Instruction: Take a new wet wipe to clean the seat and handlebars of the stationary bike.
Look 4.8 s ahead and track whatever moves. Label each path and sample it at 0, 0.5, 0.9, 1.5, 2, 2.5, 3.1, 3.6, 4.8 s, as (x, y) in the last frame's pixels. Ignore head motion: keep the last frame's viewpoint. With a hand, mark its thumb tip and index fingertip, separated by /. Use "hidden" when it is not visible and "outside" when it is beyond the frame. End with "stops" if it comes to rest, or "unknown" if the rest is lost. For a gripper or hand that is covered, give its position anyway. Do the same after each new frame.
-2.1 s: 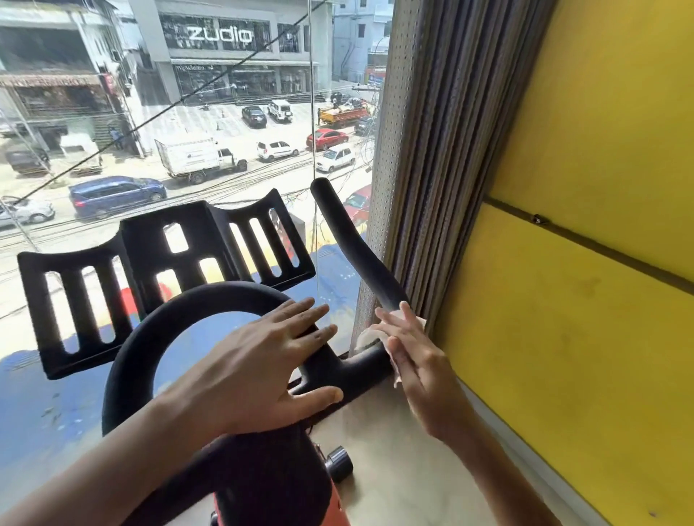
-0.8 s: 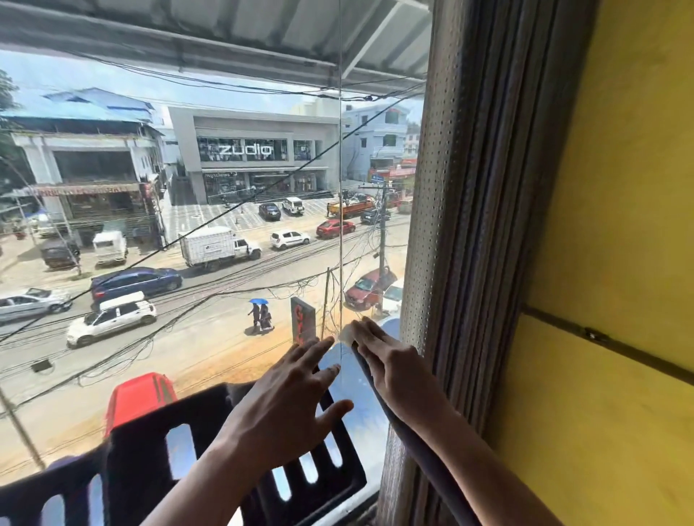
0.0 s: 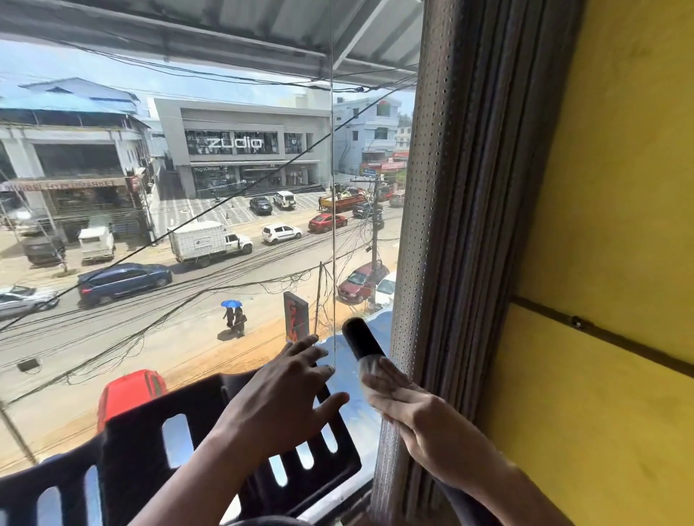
white wet wipe: (374, 374) (354, 339) (411, 430) outside outside outside outside outside (273, 504)
left hand: (352, 392)/(343, 359) (354, 397)/(335, 400) (391, 480)/(355, 446) outside outside outside unknown
right hand: (386, 415)/(364, 378) (369, 371)/(350, 335) (421, 454)/(393, 418) outside outside outside outside outside outside/(294, 513)

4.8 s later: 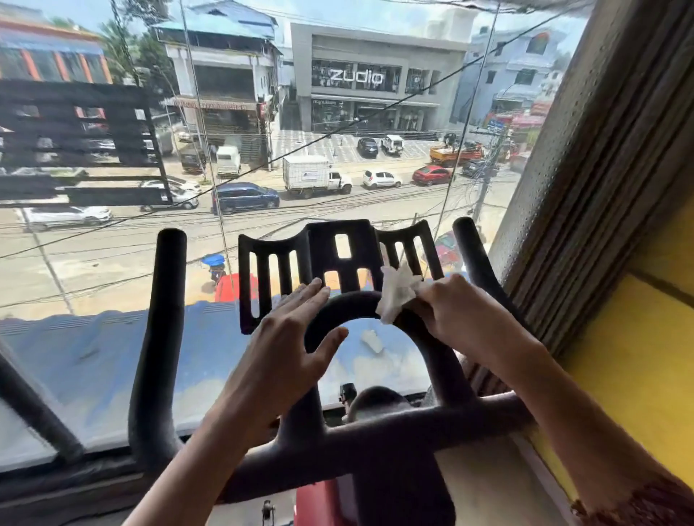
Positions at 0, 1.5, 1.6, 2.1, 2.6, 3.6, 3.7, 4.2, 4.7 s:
white wet wipe: (397, 290) (374, 307) (380, 325) (389, 305) (441, 389) (377, 500) (391, 523) (447, 517) (399, 500)
left hand: (350, 330)/(331, 277) (347, 331)/(335, 282) (347, 332)/(334, 281) (348, 331)/(336, 278) (354, 353)/(332, 281) (344, 464)/(350, 405) (342, 465)/(350, 407) (333, 456)/(344, 411) (334, 468)/(345, 419)
right hand: (404, 302)/(407, 301) (382, 302)/(369, 260) (381, 323)/(371, 286) (394, 307)/(392, 275) (443, 418)/(445, 382) (376, 523)/(374, 491) outside/(401, 490) outside/(450, 500) outside/(402, 494)

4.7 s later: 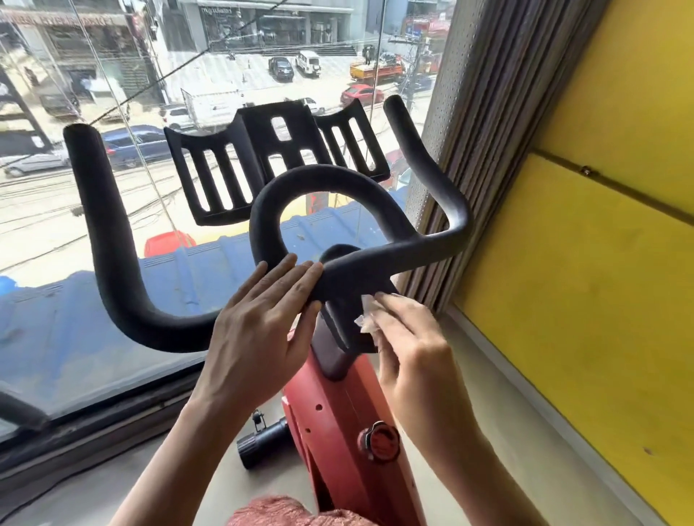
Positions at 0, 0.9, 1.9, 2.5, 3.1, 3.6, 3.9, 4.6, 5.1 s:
white wet wipe: (368, 314) (271, 123) (258, 99) (288, 101) (286, 104) (284, 107) (267, 140) (269, 145) (267, 130)
left hand: (312, 297)/(313, 263) (251, 119)/(235, 83) (242, 116)/(233, 77) (242, 115)/(234, 80) (245, 117)/(237, 84) (243, 116)/(235, 80) (244, 118)/(236, 81) (254, 135)/(233, 83) (266, 149)/(239, 82)
right hand: (375, 334)/(369, 310) (291, 148)/(256, 124) (273, 107)/(253, 104) (296, 115)/(276, 109) (303, 142)/(291, 149) (272, 108)/(264, 102) (287, 157)/(249, 136) (287, 157)/(251, 136) (287, 141)/(253, 119)

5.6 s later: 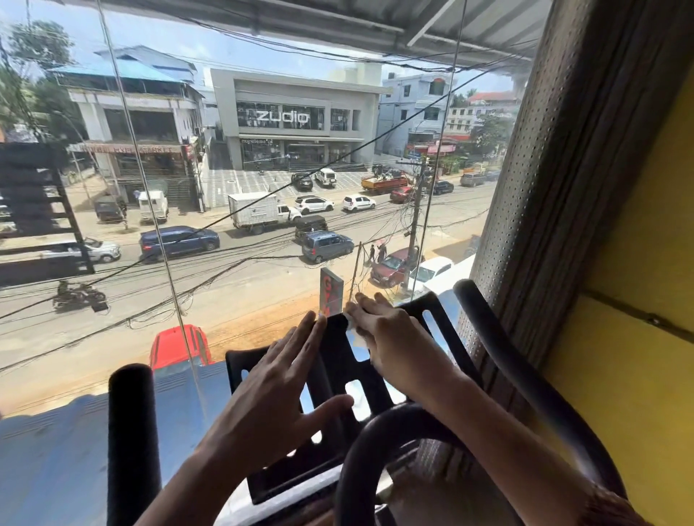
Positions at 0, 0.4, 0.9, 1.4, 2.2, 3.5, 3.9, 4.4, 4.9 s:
white wet wipe: (357, 322) (389, 389) (393, 308) (410, 328) (397, 316) (408, 306) (418, 332) (433, 368) (418, 371)
left hand: (354, 401)/(323, 312) (362, 384)/(332, 319) (414, 332)/(382, 289) (405, 337)/(375, 306) stops
right hand: (373, 325)/(351, 290) (397, 399)/(373, 394) (398, 330)/(372, 307) (412, 324)/(394, 312) (419, 347)/(395, 312) (427, 317)/(402, 293) (461, 377)/(452, 391) (422, 340)/(423, 333) (408, 368)/(391, 348)

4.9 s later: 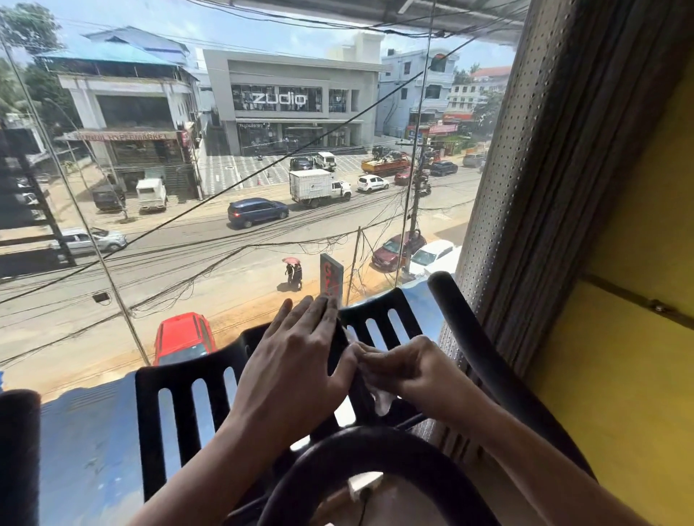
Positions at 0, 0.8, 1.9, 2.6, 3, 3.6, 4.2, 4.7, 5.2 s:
white wet wipe: (375, 385) (381, 395) (364, 304) (379, 299) (393, 393) (389, 325) (384, 312) (383, 359) (383, 391)
right hand: (365, 381)/(346, 358) (397, 430)/(378, 409) (399, 346)/(370, 308) (400, 323)/(375, 292) (429, 390)/(394, 393) (388, 312)/(396, 297) (378, 318)/(375, 306) (366, 346)/(354, 328) (370, 394)/(358, 374)

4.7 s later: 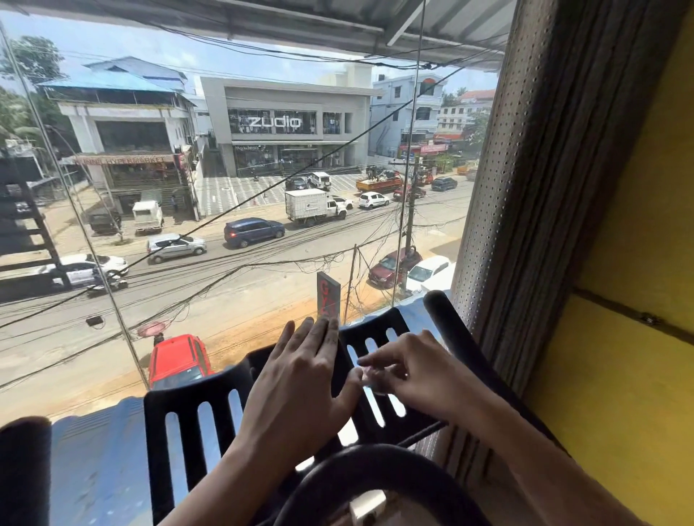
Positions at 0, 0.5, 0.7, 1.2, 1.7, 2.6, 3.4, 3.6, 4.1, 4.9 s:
white wet wipe: (380, 376) (381, 408) (401, 422) (205, 396) (180, 465) hidden hidden hidden outside (179, 443)
left hand: (354, 370)/(324, 331) (350, 371)/(322, 331) (357, 374)/(327, 332) (168, 454)/(155, 389) (142, 478)/(132, 406) stops
right hand: (363, 364)/(351, 347) (368, 412)/(356, 391) (387, 422)/(372, 411) (184, 381)/(187, 349) (173, 481)/(164, 479) (195, 438)/(186, 439) (234, 411)/(229, 379) (240, 471)/(235, 452) outside/(173, 499) (178, 457)/(161, 456)

